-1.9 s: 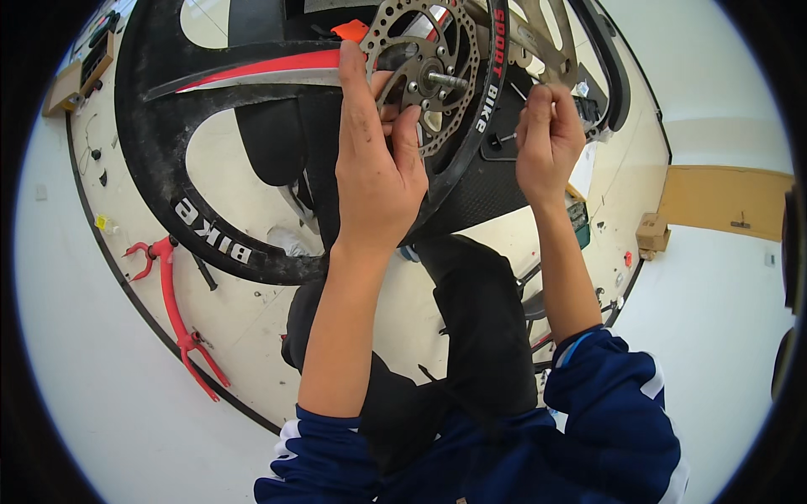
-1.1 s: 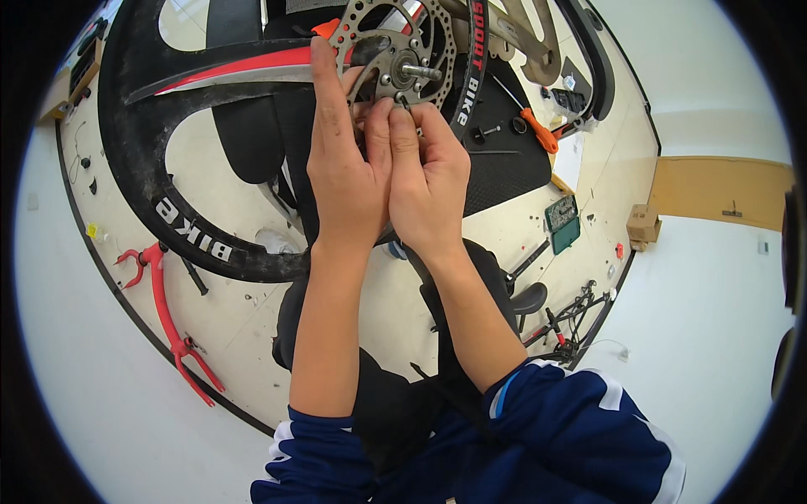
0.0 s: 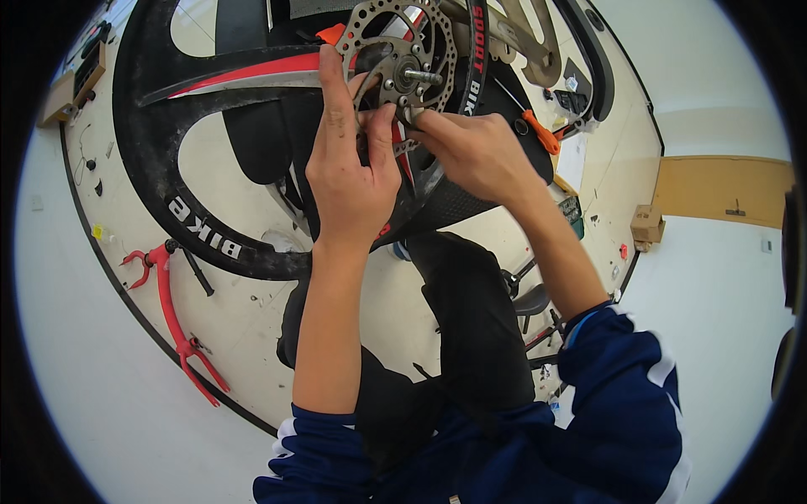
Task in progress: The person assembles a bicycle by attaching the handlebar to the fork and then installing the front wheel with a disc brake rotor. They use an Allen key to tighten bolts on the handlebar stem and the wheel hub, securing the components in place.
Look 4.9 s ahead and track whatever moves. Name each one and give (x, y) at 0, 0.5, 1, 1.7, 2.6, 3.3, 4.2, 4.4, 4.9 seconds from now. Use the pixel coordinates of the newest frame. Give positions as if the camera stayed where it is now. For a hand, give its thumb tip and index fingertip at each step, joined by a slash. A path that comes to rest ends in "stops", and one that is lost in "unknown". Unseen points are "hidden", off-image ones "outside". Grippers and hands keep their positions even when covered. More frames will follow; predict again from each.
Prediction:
black L-shaped Allen key: (411, 118) (418, 91) (407, 86) (412, 89) (532, 28) (493, 71) (541, 127) (514, 105) (449, 62)
left hand: (387, 105)/(330, 49) (384, 109)/(330, 52) (376, 112)/(333, 49) (375, 113)/(330, 54) (368, 124)/(313, 67) (447, 38)/(484, 17) (512, 108)/(535, 73) (518, 116)/(521, 89) (538, 102)/(530, 98)
right hand: (430, 132)/(441, 129) (423, 100)/(421, 128) (404, 98)/(399, 123) (407, 103)/(411, 106) (514, 39)/(478, 44) (446, 68)/(450, 49) (448, 96)/(451, 84) (440, 101)/(442, 91) (458, 72)/(460, 63)

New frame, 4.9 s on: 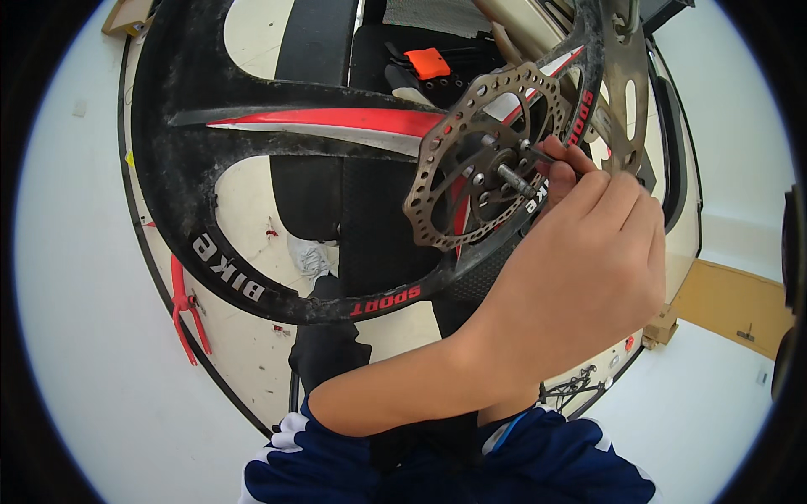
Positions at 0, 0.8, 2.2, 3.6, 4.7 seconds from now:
black L-shaped Allen key: (542, 156) (551, 163) (553, 146) (625, 211) (628, 207)
left hand: (613, 239)/(607, 234) (594, 249)/(595, 239) (579, 113)/(578, 65) (591, 217)/(628, 202) (599, 209)/(610, 201)
right hand: (547, 170)/(551, 155) (549, 167)/(556, 152) (529, 169)/(546, 137) (552, 191)/(560, 190) (547, 178)/(551, 183)

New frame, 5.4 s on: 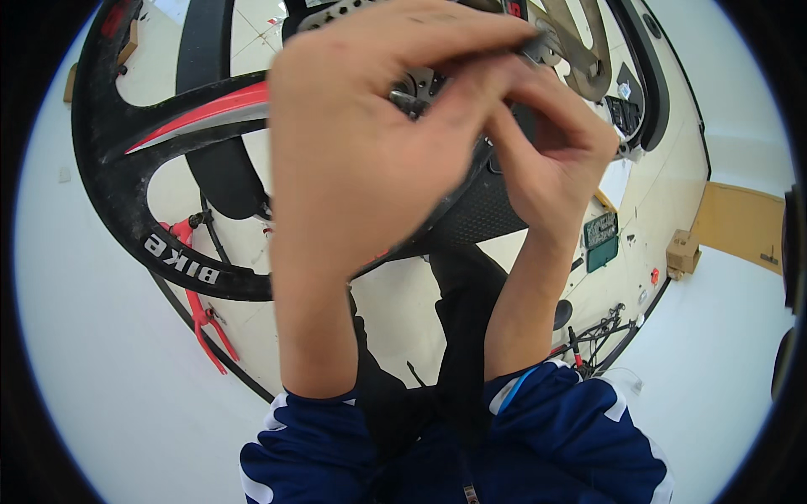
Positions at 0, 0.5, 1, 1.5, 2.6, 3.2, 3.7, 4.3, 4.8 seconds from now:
black L-shaped Allen key: (532, 48) (493, 73) (548, 138) (537, 190) (512, 222) (502, 183) (513, 170) (440, 148) (435, 140)
left hand: (498, 65)/(519, 26) (442, 58)/(463, 27) (484, 114)/(529, 79) (487, 169)/(553, 160) (480, 231)/(510, 199) (472, 161)/(516, 135) (476, 152)/(514, 124) (455, 129)/(465, 92) (440, 125)/(461, 99)
right hand: (475, 99)/(484, 76) (450, 99)/(451, 80) (466, 127)/(470, 99) (452, 142)/(466, 133) (434, 170)/(449, 145) (440, 153)/(444, 127) (436, 154)/(440, 124) (408, 136)/(423, 125) (418, 134)/(429, 118)

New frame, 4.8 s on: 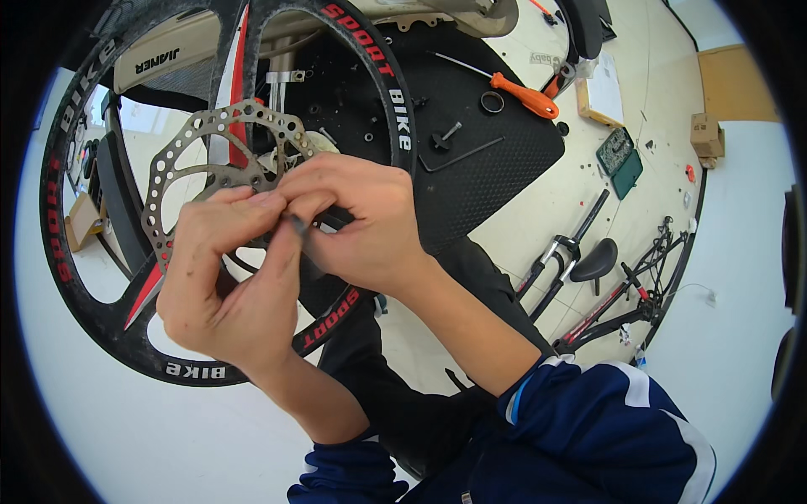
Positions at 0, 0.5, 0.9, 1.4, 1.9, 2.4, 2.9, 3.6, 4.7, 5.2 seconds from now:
black L-shaped Allen key: (295, 223) (265, 204) (303, 194) (140, 262) (133, 252) hidden hidden hidden (328, 235) (401, 181)
left hand: (289, 209)/(270, 193) (290, 195)/(265, 178) (296, 215)/(291, 180) (138, 260)/(124, 224) (139, 239)/(131, 200) (144, 440)/(96, 390) outside unknown
right hand: (294, 214)/(287, 202) (296, 220)/(288, 211) (297, 209)/(288, 193) (396, 111)/(386, 95) (380, 74)/(408, 67) (408, 71)/(425, 66) (463, 171)/(474, 170) (459, 171)/(466, 166) (364, 183)/(354, 163) (428, 119)/(413, 120)

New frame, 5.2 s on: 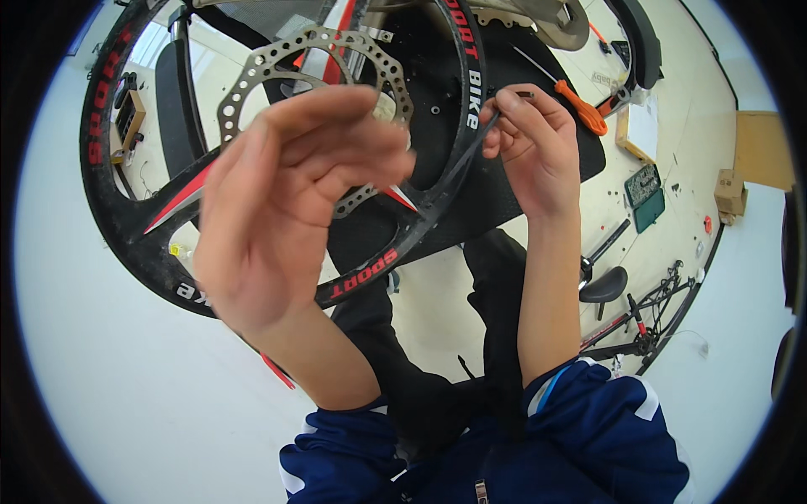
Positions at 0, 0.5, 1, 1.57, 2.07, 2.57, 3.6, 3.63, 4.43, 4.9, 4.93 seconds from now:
black L-shaped Allen key: (472, 149) hidden hidden (398, 144) (396, 152) (410, 159) (422, 161) (421, 165) (414, 163) (421, 139) (421, 137)
left hand: (226, 165)/(343, 110) (459, 500)/(441, 468) (291, 488)/(291, 466) (336, 194)/(314, 166) (343, 169)/(335, 140) (347, 164)/(341, 155) (343, 170)/(340, 145) (344, 174)/(342, 149) (345, 175)/(342, 159) (340, 165)/(333, 144) (340, 165)/(334, 142)
right hand: (509, 99)/(492, 97) (490, 104)/(474, 110) (484, 103)/(469, 103) (455, 132)/(458, 117) (427, 154)/(448, 133) (379, 180)/(387, 143) (374, 171)/(376, 136) (374, 175)/(369, 140) (375, 180)/(372, 138) (377, 158)/(393, 136) (376, 157)/(391, 133)

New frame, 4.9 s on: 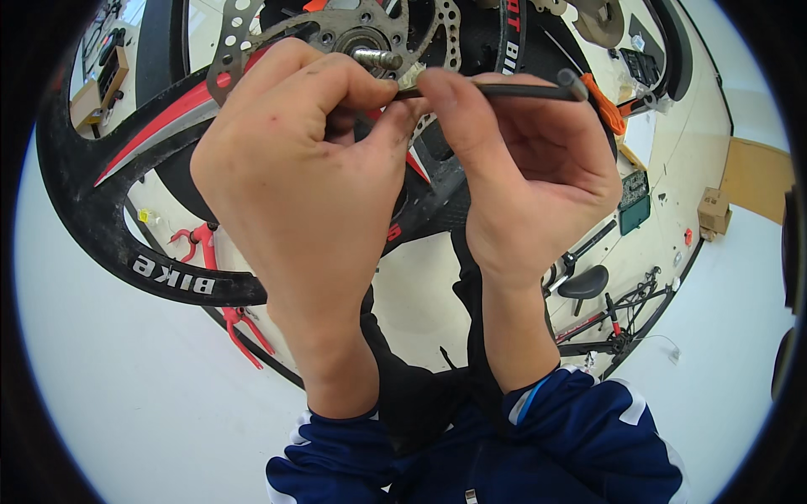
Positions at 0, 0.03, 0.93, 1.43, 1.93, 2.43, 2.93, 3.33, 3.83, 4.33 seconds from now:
black L-shaped Allen key: (498, 89) (499, 86) (513, 68) (475, 88) (463, 94) (467, 80) (467, 95) (478, 102) (492, 112) (497, 84)
left hand: (376, 105)/(375, 76) (377, 104)/(378, 73) (363, 120)/(366, 91) (306, 111)/(292, 71) (328, 112)/(324, 53) (332, 99)/(348, 51) (327, 103)/(341, 37) (329, 92)/(332, 48) (333, 96)/(336, 73) (344, 93)/(341, 55)
right hand: (443, 98)/(473, 75) (442, 95)/(471, 71) (485, 80)/(483, 52) (443, 88)/(447, 55) (411, 96)/(422, 61) (387, 98)/(419, 34) (414, 95)/(411, 44) (386, 109)/(408, 40) (391, 106)/(418, 33) (469, 73)/outside

